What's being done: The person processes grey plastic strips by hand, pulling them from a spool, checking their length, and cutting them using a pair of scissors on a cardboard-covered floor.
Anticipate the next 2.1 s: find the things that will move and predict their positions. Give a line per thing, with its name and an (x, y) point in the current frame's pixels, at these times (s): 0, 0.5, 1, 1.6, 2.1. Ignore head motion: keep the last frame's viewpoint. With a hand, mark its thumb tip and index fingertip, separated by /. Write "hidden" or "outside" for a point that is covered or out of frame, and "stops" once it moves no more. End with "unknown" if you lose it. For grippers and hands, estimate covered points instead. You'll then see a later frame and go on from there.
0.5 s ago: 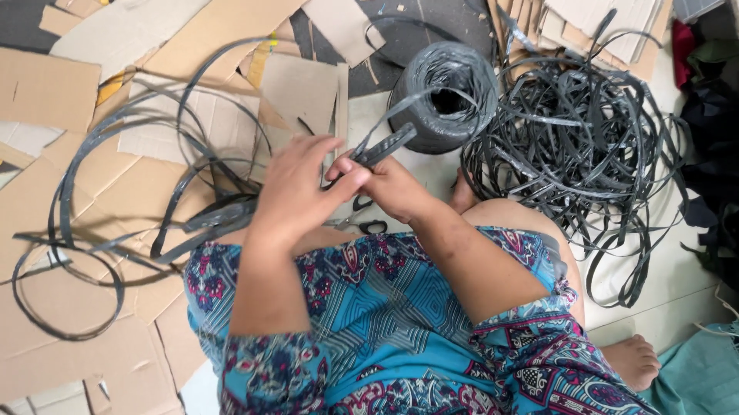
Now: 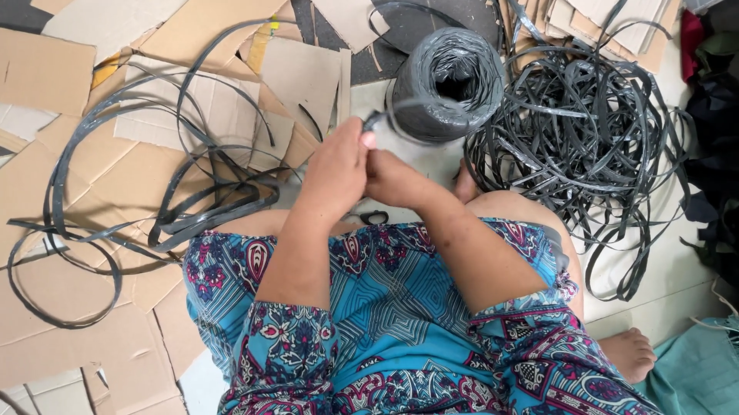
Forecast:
black-handled scissors: (363, 213) (363, 211) (371, 201) (401, 179) (380, 161)
grey plastic strip bunch: (369, 123) (331, 117) (333, 124) (307, 104) (355, 137)
left hand: (370, 136)/(362, 149) (338, 129)/(335, 143) (329, 137)/(345, 136) (298, 117)/(320, 113) (352, 138)/(362, 150)
right hand: (355, 173)/(351, 161) (379, 228)/(370, 190) (389, 217)/(386, 185) (417, 193)/(416, 181) (384, 192)/(391, 191)

